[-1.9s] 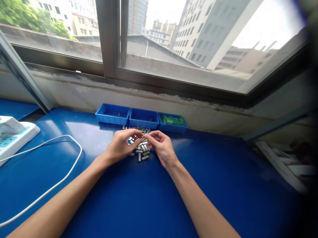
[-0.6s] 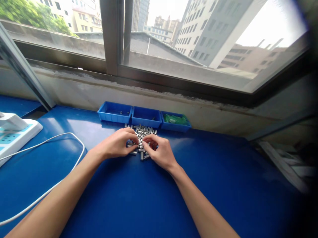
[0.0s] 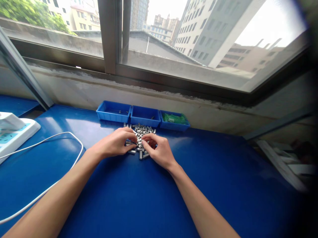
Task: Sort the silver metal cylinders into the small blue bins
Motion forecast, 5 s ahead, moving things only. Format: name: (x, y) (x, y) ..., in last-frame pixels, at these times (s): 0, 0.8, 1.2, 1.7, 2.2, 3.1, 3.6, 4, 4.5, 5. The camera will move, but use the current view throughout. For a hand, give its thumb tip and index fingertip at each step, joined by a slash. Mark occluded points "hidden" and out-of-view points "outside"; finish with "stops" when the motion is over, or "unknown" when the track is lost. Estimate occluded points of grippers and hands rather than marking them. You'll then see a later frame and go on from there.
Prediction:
small silver metal cylinder: (137, 143) (138, 125) (120, 113) hidden hidden hidden hidden hidden hidden hidden
small silver metal cylinder: hidden hidden hidden hidden hidden hidden (144, 137) (150, 133) (135, 124) (123, 113)
left hand: (136, 146)/(137, 145) (139, 126)/(135, 130) (123, 114)/(121, 116) (122, 108)/(120, 108) (137, 129)/(138, 128) (136, 132)/(138, 131) (139, 134)/(141, 133) (149, 141)/(151, 135) (137, 123)/(134, 124) (123, 112)/(121, 111)
right hand: (143, 141)/(141, 141) (143, 141)/(142, 141) (143, 141)/(141, 141) (143, 143)/(141, 142) (140, 148)/(139, 143) (142, 146)/(140, 145) (144, 138)/(144, 138) (150, 132)/(152, 131) (147, 133)/(148, 132) (146, 136)/(146, 136)

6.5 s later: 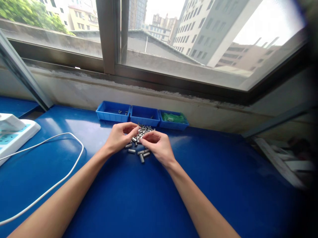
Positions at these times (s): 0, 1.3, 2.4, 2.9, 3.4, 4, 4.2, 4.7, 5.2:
small silver metal cylinder: hidden hidden (145, 131) (125, 112) hidden hidden hidden hidden hidden
small silver metal cylinder: hidden hidden hidden hidden hidden hidden hidden (151, 145) (151, 137)
left hand: (141, 129)/(141, 130) (129, 116)/(129, 115) (146, 135)/(146, 133) (127, 115)/(125, 110) (139, 136)/(141, 135) (143, 154)/(147, 146) (147, 155)/(152, 145) (145, 145)/(147, 142) (146, 142)/(152, 137)
right hand: (140, 140)/(143, 139) (138, 145)/(138, 143) (147, 132)/(149, 131) (146, 133)/(146, 133) (145, 140)/(140, 138) (158, 141)/(155, 140) (159, 146)/(155, 144) (155, 147)/(151, 145) (151, 141)/(155, 137)

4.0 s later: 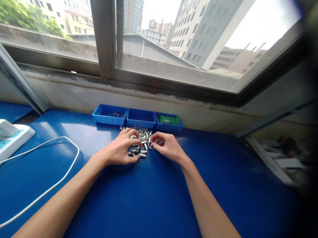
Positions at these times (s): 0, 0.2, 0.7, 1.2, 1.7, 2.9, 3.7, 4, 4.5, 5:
small silver metal cylinder: hidden hidden (148, 147) (147, 139) (143, 136) hidden hidden hidden hidden hidden
small silver metal cylinder: hidden hidden hidden hidden hidden (147, 136) (143, 135) (122, 117) hidden hidden
left hand: (139, 156)/(143, 149) (143, 157)/(149, 147) (141, 147)/(144, 144) (142, 145)/(148, 139) (143, 136)/(140, 134) (144, 139)/(147, 134) (144, 136)/(142, 135) (123, 117)/(122, 116) (135, 128)/(136, 126) (138, 133)/(140, 131)
right hand: (154, 143)/(151, 142) (155, 148)/(152, 146) (152, 149)/(148, 147) (147, 143)/(151, 139) (146, 137)/(155, 138) (148, 138)/(150, 135) (148, 134)/(149, 135) (148, 137)/(148, 139) (148, 145)/(147, 144) (149, 135)/(148, 134)

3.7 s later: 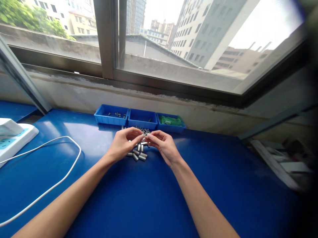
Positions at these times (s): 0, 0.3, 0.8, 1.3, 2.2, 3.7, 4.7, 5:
small silver metal cylinder: (145, 136) (124, 118) hidden hidden hidden hidden hidden hidden
left hand: (145, 137)/(144, 135) (125, 117)/(124, 116) (136, 128)/(137, 127) (139, 134)/(142, 131) (143, 135)/(143, 131) (139, 141)/(142, 141) (139, 138)/(143, 135) (146, 141)/(149, 132)
right hand: (149, 135)/(150, 136) (149, 137)/(149, 140) (149, 145)/(148, 145) (151, 135)/(150, 134) (149, 134)/(146, 136) (149, 146)/(147, 144) (152, 134)/(151, 133) (149, 136)/(147, 134)

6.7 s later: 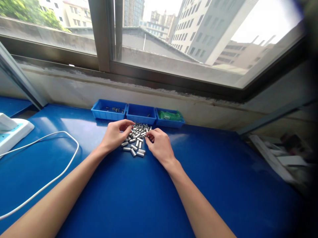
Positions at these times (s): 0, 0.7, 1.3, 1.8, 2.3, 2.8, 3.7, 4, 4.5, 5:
small silver metal cylinder: hidden (146, 134) (145, 128) (130, 120) hidden hidden hidden hidden hidden hidden
small silver metal cylinder: hidden hidden hidden hidden hidden (147, 131) (132, 119) (112, 109) hidden hidden
small silver metal cylinder: hidden hidden hidden hidden hidden hidden hidden hidden (143, 135) (146, 129)
left hand: (134, 127)/(135, 125) (135, 131)/(139, 128) (142, 132)/(144, 127) (133, 121)/(129, 120) (123, 115)/(117, 105) (135, 125)/(137, 122) (134, 120)/(132, 122) (115, 107)/(116, 112) (125, 114)/(124, 112) (140, 128)/(141, 126)
right hand: (149, 137)/(146, 138) (146, 135)/(144, 135) (150, 128)/(149, 127) (148, 127)/(147, 129) (149, 138)/(146, 134) (147, 132)/(150, 126) (147, 127)/(152, 129) (149, 134)/(147, 136) (144, 137)/(142, 135) (147, 130)/(146, 130)

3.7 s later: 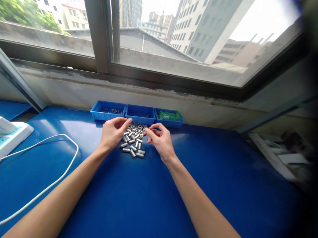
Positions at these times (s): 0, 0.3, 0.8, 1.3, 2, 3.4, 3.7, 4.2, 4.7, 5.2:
small silver metal cylinder: (131, 120) (110, 111) hidden hidden hidden hidden hidden hidden hidden hidden
small silver metal cylinder: hidden hidden (142, 136) (145, 130) (142, 131) hidden hidden hidden hidden hidden
small silver metal cylinder: hidden hidden hidden hidden hidden hidden hidden (141, 134) (152, 127) (145, 131)
left hand: (133, 121)/(131, 123) (113, 108)/(115, 113) (123, 115)/(123, 113) (138, 129)/(140, 126) (144, 135)/(143, 132) (132, 124)/(133, 122) (133, 124)/(134, 122) (132, 125)/(134, 123) (137, 130)/(139, 128) (146, 136)/(146, 130)
right hand: (146, 128)/(151, 130) (148, 134)/(147, 136) (144, 138)/(141, 136) (146, 130)/(145, 130) (143, 129)/(142, 131) (143, 140)/(139, 141) (143, 139)/(139, 139) (144, 136)/(138, 134) (153, 125)/(154, 125) (145, 128)/(146, 136)

